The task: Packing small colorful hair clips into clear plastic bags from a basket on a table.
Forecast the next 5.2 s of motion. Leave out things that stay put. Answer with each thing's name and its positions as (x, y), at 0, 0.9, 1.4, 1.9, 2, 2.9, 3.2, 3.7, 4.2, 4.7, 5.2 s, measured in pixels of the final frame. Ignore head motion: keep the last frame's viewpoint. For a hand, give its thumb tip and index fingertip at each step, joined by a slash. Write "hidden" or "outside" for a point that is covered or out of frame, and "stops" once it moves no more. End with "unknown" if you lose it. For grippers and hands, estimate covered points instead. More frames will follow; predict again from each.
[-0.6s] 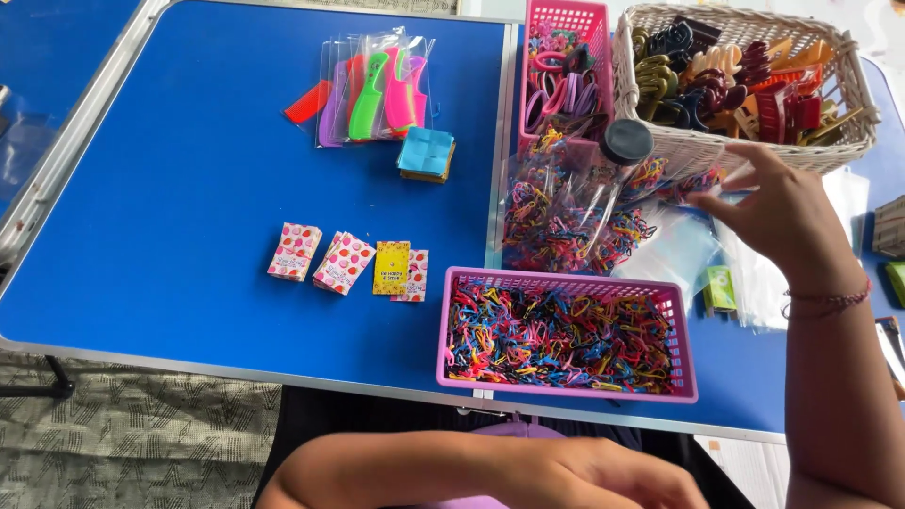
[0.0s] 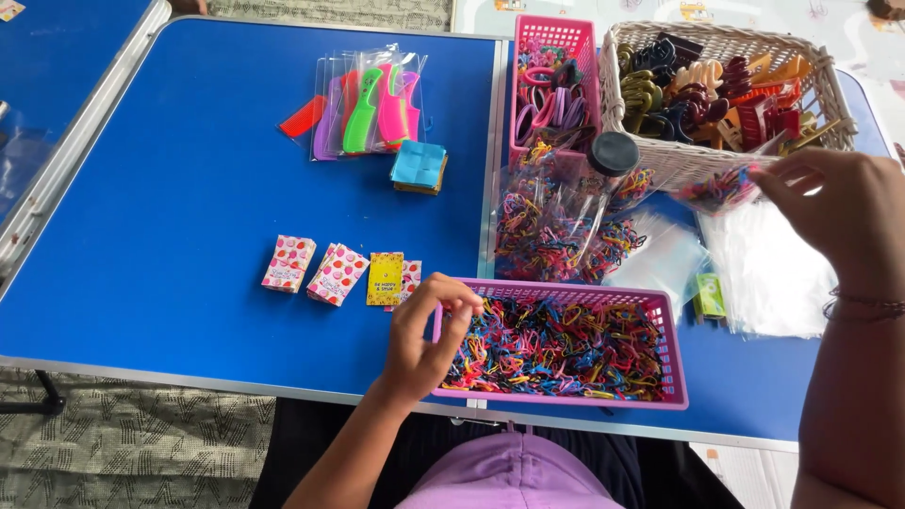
clear plastic bag of colorful clips: (718, 188) (723, 122) (733, 113) (723, 117) stops
clear plastic bag: hidden hidden hidden hidden hidden hidden (755, 229) (559, 270) (551, 259) (546, 271) (551, 293)
left hand: (467, 308)/(479, 313) (446, 298)/(455, 304) (446, 300)/(453, 309) (447, 300)/(454, 310) (448, 300)/(455, 311) (487, 260)/(495, 262) (479, 255)/(485, 252) (509, 292)/(522, 265) (498, 273)/(502, 249) (525, 305)/(522, 307) (566, 359)/(558, 344)
right hand: (756, 170)/(771, 175) (767, 98)/(771, 108) (754, 96)/(764, 103) (744, 139)/(768, 114) (747, 173)/(756, 165) (742, 249)/(715, 242) (794, 217)/(799, 194) (617, 283)/(614, 276) (599, 273)/(600, 255) (558, 364)/(568, 318) (572, 353)/(567, 338)

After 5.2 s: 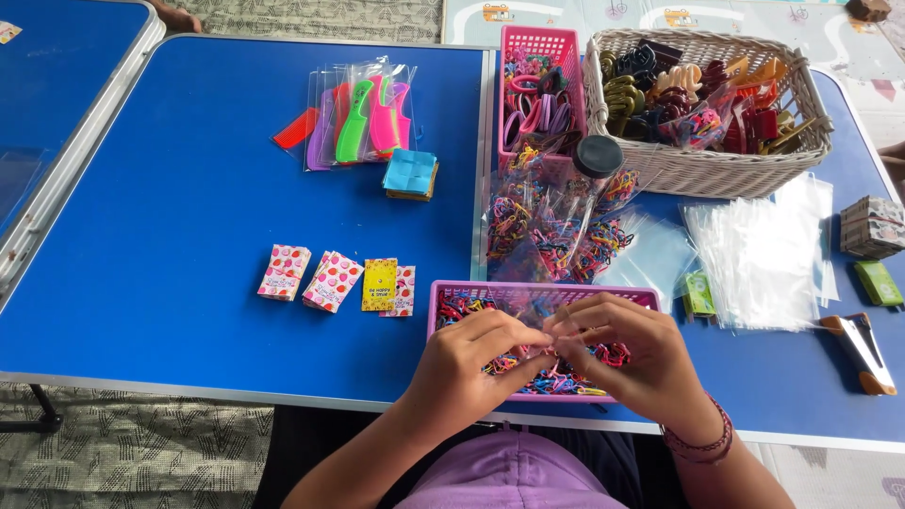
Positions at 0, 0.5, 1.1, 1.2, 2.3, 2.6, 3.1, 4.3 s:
clear plastic bag: (537, 294) (544, 289) (535, 290) (528, 296) (561, 325) (564, 343) (556, 345) (522, 316)
left hand: (554, 358)/(545, 344) (547, 327)/(544, 331) (559, 322)/(555, 323) (564, 328)/(562, 327) (557, 345)/(569, 282) (558, 355)/(579, 298) (565, 368)/(565, 306) (531, 343)/(507, 298)
right hand: (560, 352)/(554, 337) (568, 318)/(583, 326) (565, 335)/(544, 296) (566, 335)/(542, 306) (582, 343)/(573, 322) (573, 363)/(556, 340) (541, 379)/(541, 348) (590, 322)/(590, 316)

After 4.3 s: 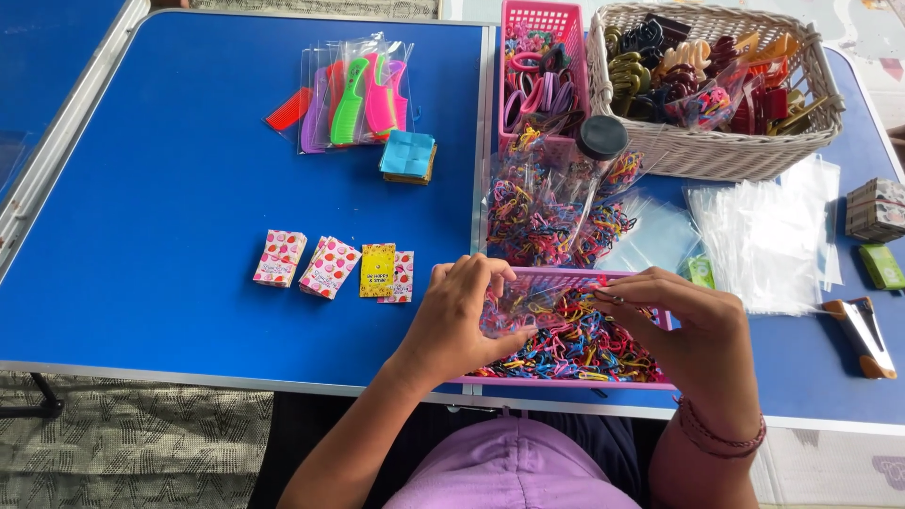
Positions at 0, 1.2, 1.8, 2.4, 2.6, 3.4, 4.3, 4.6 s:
clear plastic bag: (526, 304) (524, 307) (520, 308) (524, 311) (522, 309) (529, 324) (528, 325) (519, 309)
left hand: (535, 331)/(511, 286) (527, 337)/(504, 287) (523, 336)/(510, 289) (524, 336)/(509, 288) (528, 338)/(511, 289) (541, 350)/(540, 294) (537, 340)/(541, 295) (525, 333)/(523, 276)
right hand: (597, 310)/(598, 304) (577, 314)/(571, 299) (552, 313)/(541, 310) (574, 309)/(572, 303) (560, 314)/(554, 304) (547, 326)/(546, 318) (553, 339)/(548, 320) (576, 344)/(569, 304)

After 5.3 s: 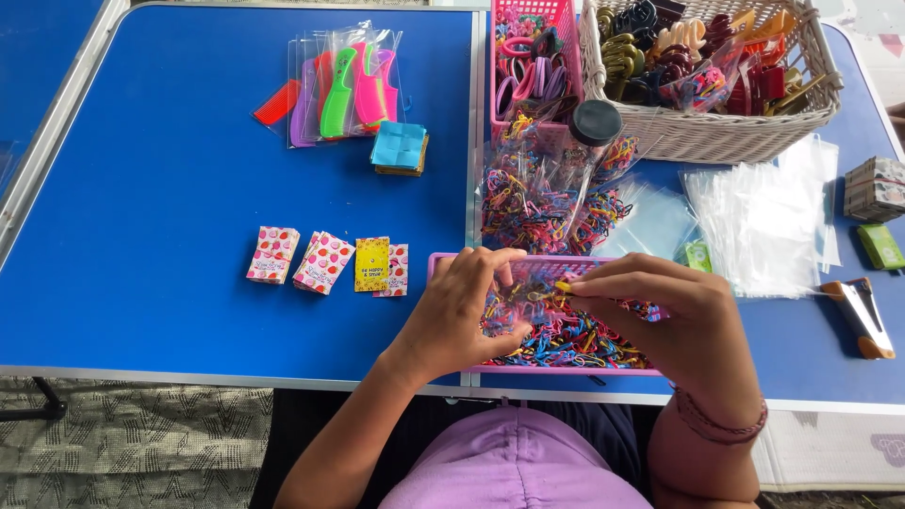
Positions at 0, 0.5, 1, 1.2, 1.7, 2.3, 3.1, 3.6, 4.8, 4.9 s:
left hand: (528, 326)/(523, 261) (529, 326)/(524, 260) (529, 336)/(540, 268) (534, 335)/(538, 267) (535, 333)/(532, 265) (528, 335)/(540, 269) (536, 337)/(534, 266) (530, 334)/(533, 261) (533, 344)/(539, 266) (532, 342)/(538, 265)
right hand: (581, 307)/(574, 293) (588, 293)/(579, 289) (582, 312)/(576, 309) (607, 299)/(600, 290) (566, 306)/(563, 288) (564, 332)/(571, 320) (590, 302)/(589, 295) (581, 324)/(576, 314) (579, 311)/(574, 292) (565, 335)/(571, 315)

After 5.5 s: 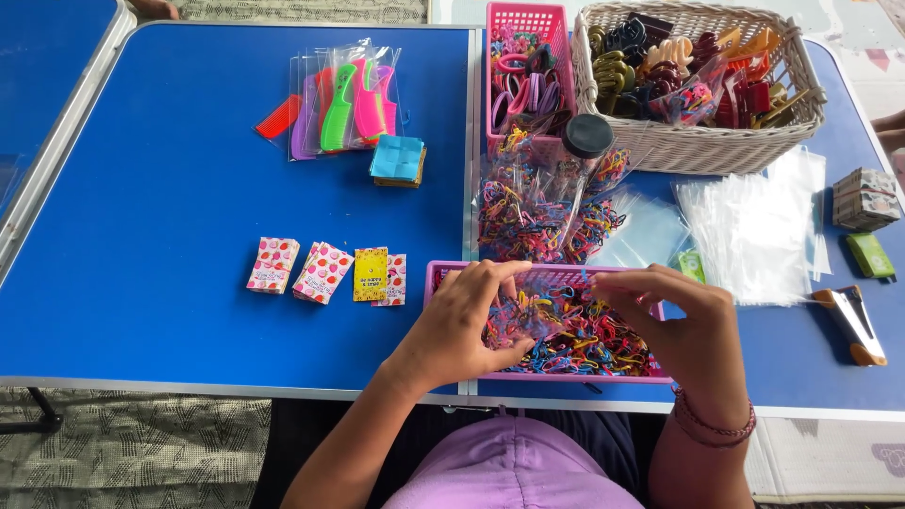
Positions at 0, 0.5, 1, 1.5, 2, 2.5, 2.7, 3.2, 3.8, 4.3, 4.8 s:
left hand: (524, 343)/(530, 270) (527, 343)/(530, 272) (524, 345)/(530, 271) (523, 344)/(529, 270) (527, 343)/(530, 272) (524, 344)/(530, 275) (524, 344)/(532, 276) (523, 342)/(529, 275) (532, 342)/(530, 271) (536, 346)/(533, 275) (546, 337)/(513, 240)
right hand: (594, 300)/(590, 288) (581, 302)/(579, 285) (558, 347)/(563, 330) (585, 315)/(576, 302) (571, 315)/(571, 293) (594, 308)/(583, 298) (566, 342)/(563, 324) (589, 318)/(578, 308) (568, 312)/(569, 297) (535, 355)/(526, 318) (586, 302)/(571, 303)

